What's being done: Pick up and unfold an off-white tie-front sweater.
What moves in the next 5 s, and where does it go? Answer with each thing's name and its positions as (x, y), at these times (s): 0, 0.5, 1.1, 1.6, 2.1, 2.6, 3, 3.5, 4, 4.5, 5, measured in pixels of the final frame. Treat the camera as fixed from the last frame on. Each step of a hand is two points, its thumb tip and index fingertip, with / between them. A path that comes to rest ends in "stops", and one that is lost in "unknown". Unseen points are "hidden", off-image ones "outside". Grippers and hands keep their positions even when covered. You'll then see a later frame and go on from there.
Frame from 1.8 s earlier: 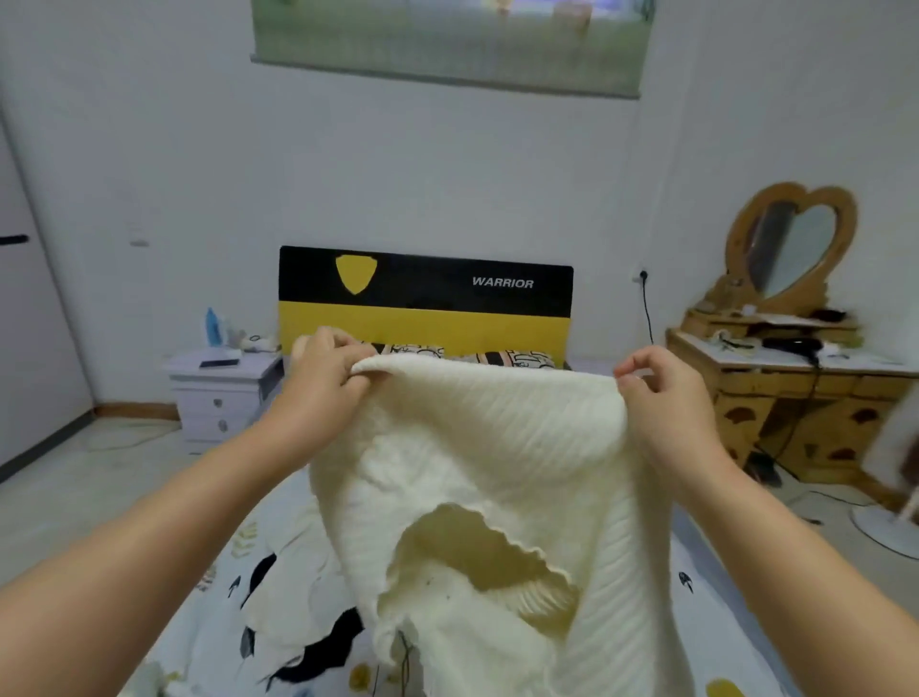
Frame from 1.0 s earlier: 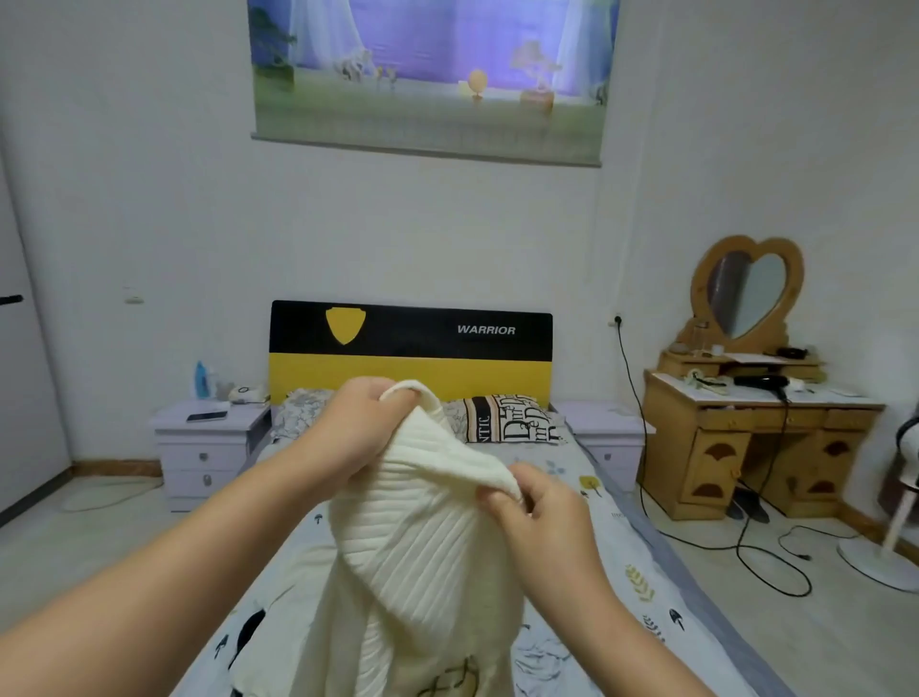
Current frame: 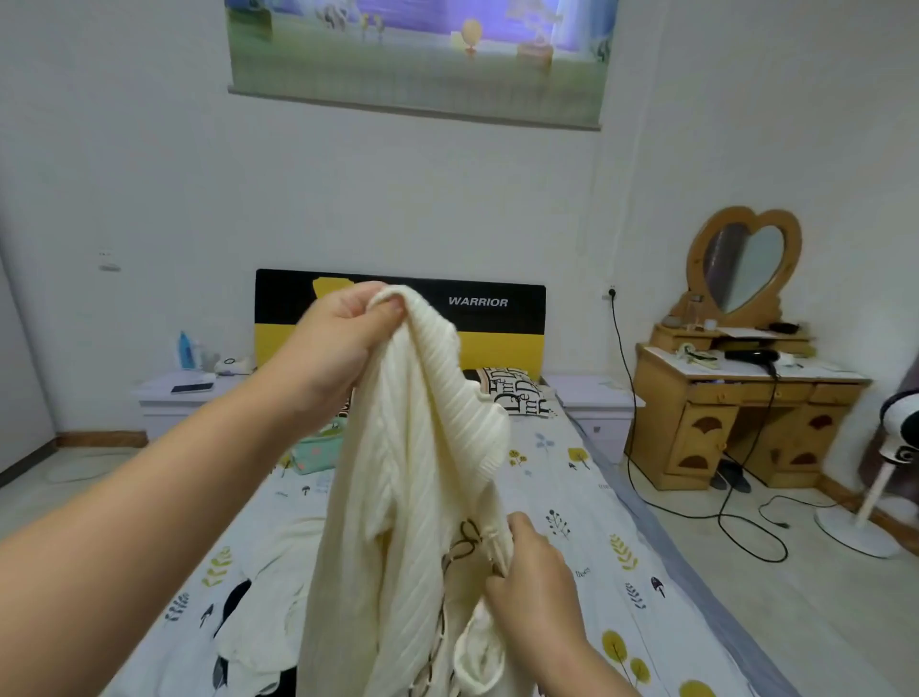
off-white tie-front sweater: (409, 517) (418, 563) (442, 592) (458, 587) (407, 591) (431, 644) outside outside outside outside outside
left hand: (403, 299)/(424, 313) (284, 366)/(300, 380) (314, 479)/(299, 480) (328, 410)/(303, 435) (282, 366)/(255, 399) (294, 503)/(280, 498) (308, 510)/(298, 545) (314, 466)/(312, 487) (361, 656)/(352, 676) (379, 667)/(369, 683) (357, 621)/(349, 623)
right hand: (500, 566)/(500, 538) (530, 487)/(577, 509) (571, 418)/(587, 436) (572, 466)/(614, 465) (587, 538)/(598, 560) (616, 522)/(617, 546) (587, 528)/(611, 582) (614, 498)/(626, 536) (519, 653)/(532, 678) outside (511, 640)/(530, 634)

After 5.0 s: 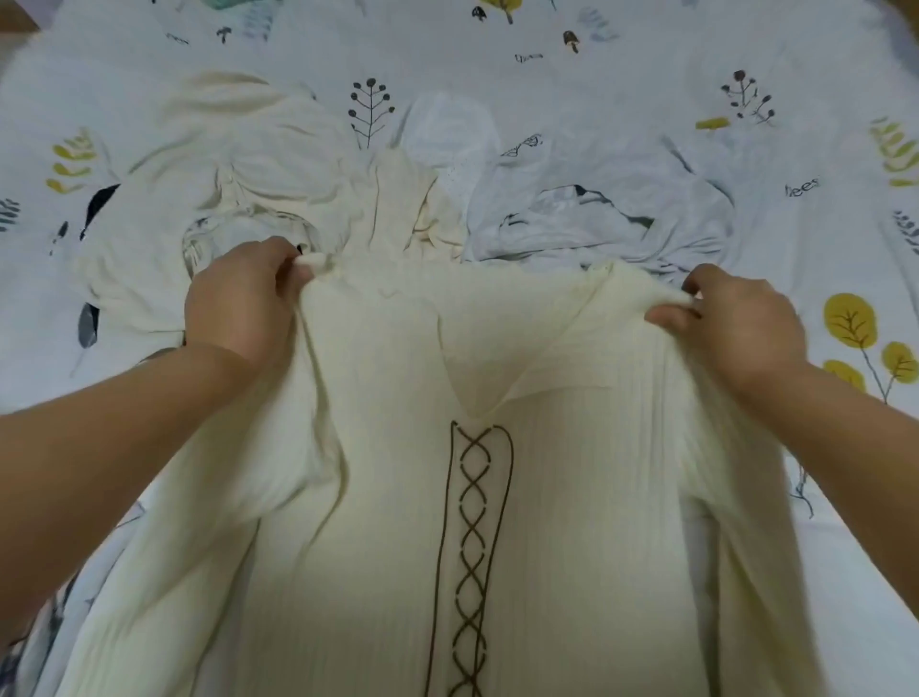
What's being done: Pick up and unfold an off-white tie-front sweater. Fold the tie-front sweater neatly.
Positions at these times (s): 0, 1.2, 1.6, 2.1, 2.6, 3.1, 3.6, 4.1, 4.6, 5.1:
off-white tie-front sweater: (474, 496) (469, 530) (470, 547) (464, 599) (490, 603) (509, 579) (502, 571) (513, 588) (509, 665) (512, 626)
left hand: (298, 256)/(289, 260) (391, 406)/(398, 363) (208, 455)/(195, 421) (258, 472)/(224, 482) (327, 511)/(323, 508) (295, 478)/(295, 473) (362, 470)/(381, 415) (389, 497)/(376, 463) outside (370, 505)/(399, 449)
right hand: (646, 305)/(691, 297) (508, 448)/(513, 456) (521, 386)/(523, 362) (342, 590)/(365, 553) (477, 586)/(512, 552) (488, 614)/(531, 523) (471, 642)/(491, 588) (524, 647)/(535, 610) outside outside

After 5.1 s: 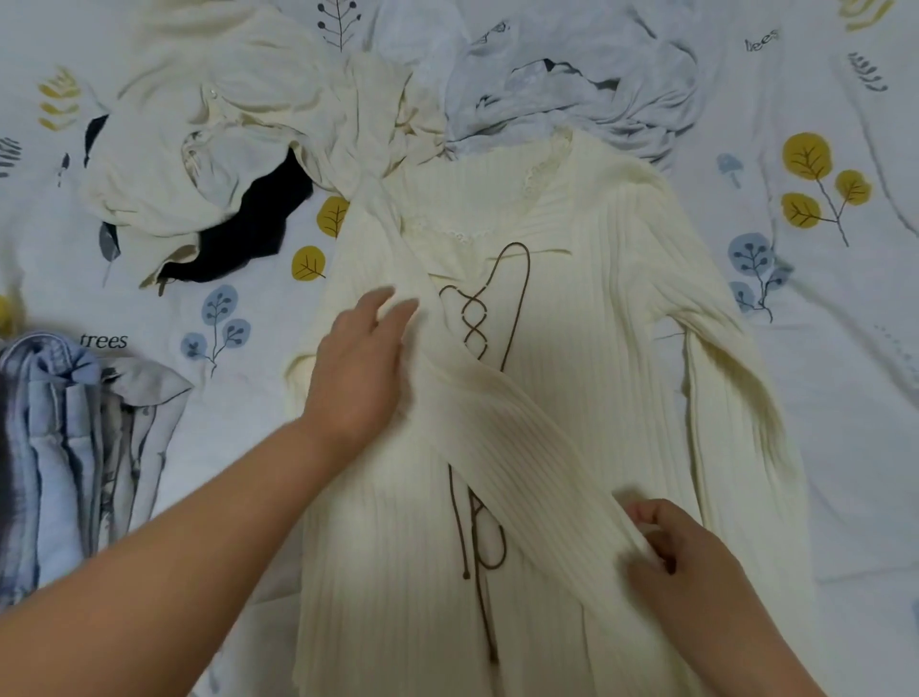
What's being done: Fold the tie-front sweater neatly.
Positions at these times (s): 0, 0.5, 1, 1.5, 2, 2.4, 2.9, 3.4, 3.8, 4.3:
off-white tie-front sweater: (517, 417) (524, 414) (527, 411) (504, 395) (571, 404) (480, 405) (491, 408) (477, 395) (479, 383) (482, 391)
left hand: (386, 345)/(405, 298) (396, 295)/(430, 273) (416, 270)/(420, 219) (570, 465)/(574, 395) (771, 349)/(792, 460) (454, 419)/(464, 426) (457, 379)/(485, 383) (457, 467)/(439, 462) (354, 461)/(371, 498) (420, 600)/(404, 547)
right hand: (622, 563)/(603, 535) (653, 547)/(639, 533) (626, 506)/(658, 450) (789, 510)/(809, 474) (817, 440)/(848, 447) (590, 533)/(588, 469) (408, 655)/(422, 587) (594, 264)/(579, 239) (616, 193)/(650, 200) (608, 226)/(617, 218)

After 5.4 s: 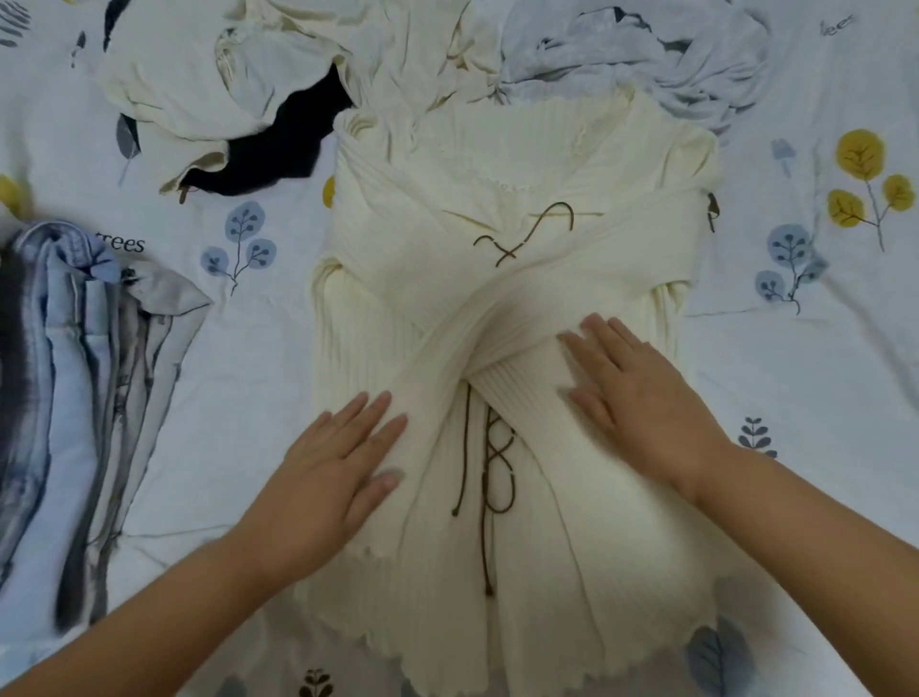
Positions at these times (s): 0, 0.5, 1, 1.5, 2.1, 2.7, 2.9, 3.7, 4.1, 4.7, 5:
off-white tie-front sweater: (503, 381) (501, 389) (514, 363) (517, 226) (523, 240) (508, 376) (514, 369) (501, 365) (504, 373) (405, 312) (372, 337)
left hand: (403, 472)/(405, 408) (325, 658)/(382, 504) (336, 476)/(402, 447) (370, 85)/(376, 94) (355, 188)/(347, 180) (350, 301)/(328, 256) (334, 247)/(326, 254) (387, 321)/(359, 274) (450, 390)/(449, 341) (388, 262)/(405, 278) (300, 281)/(258, 239)
right hand: (565, 386)/(566, 325) outside/(639, 540) (692, 523)/(671, 467) (708, 168)/(711, 153) (665, 221)/(668, 222) (697, 302)/(705, 332) (735, 266)/(726, 305) (627, 374)/(654, 321) (672, 406)/(668, 403) (355, 338)/(356, 309) (390, 308)/(420, 255)

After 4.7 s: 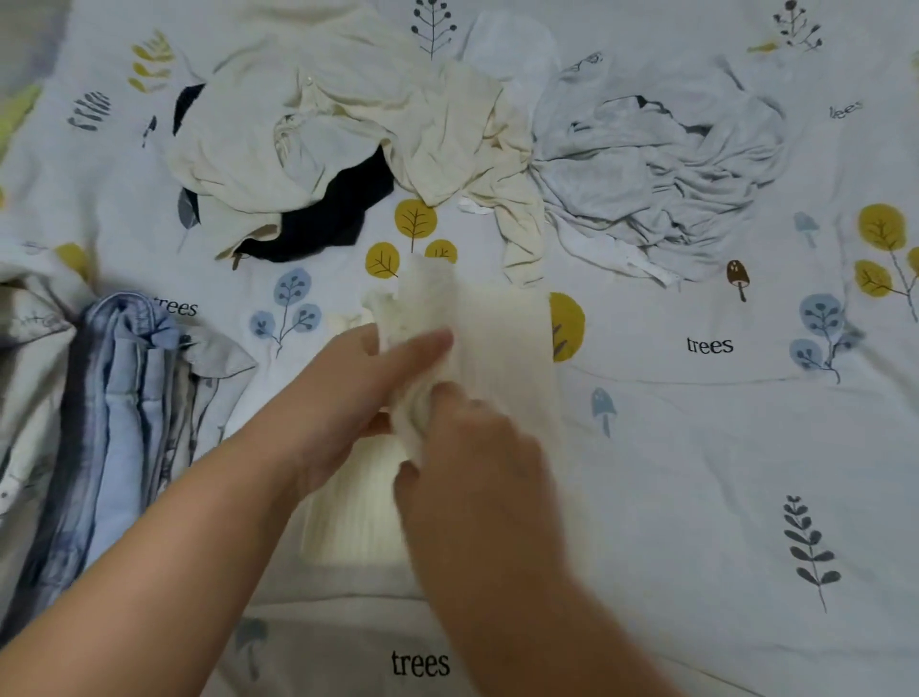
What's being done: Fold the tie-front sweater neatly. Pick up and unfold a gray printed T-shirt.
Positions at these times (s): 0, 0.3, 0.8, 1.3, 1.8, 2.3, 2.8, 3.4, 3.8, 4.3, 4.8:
off-white tie-front sweater: (467, 395) (422, 410) (429, 417) (404, 475) hidden hidden outside outside outside outside outside
left hand: (455, 349)/(466, 361) (351, 352)/(312, 311) (410, 410)/(341, 337) (360, 434)/(317, 376) unknown
right hand: (417, 420)/(418, 391) (449, 388)/(475, 334) (444, 456)/(479, 399) (477, 468)/(495, 393) unknown

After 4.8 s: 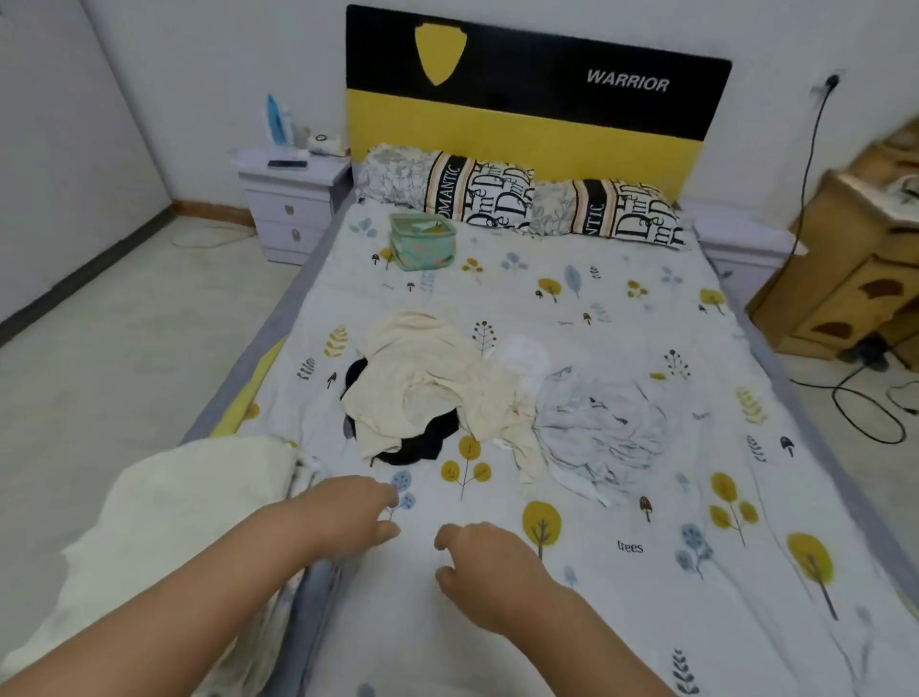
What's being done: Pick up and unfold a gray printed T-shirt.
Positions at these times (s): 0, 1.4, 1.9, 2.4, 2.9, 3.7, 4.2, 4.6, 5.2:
gray printed T-shirt: (603, 428) (599, 431) (602, 430) (672, 400) (748, 405) (747, 395) (618, 368) (704, 385) (684, 378)
left hand: (403, 516)/(401, 495) (553, 455)/(561, 441) (575, 417)/(559, 420) (729, 266)/(707, 316) (730, 226)/(758, 259) outside outside (725, 154)/(726, 177) outside/(771, 27)
right hand: (441, 554)/(442, 535) (576, 462)/(572, 457) (614, 443)/(641, 452) (891, 241)/outside outside outside outside outside outside

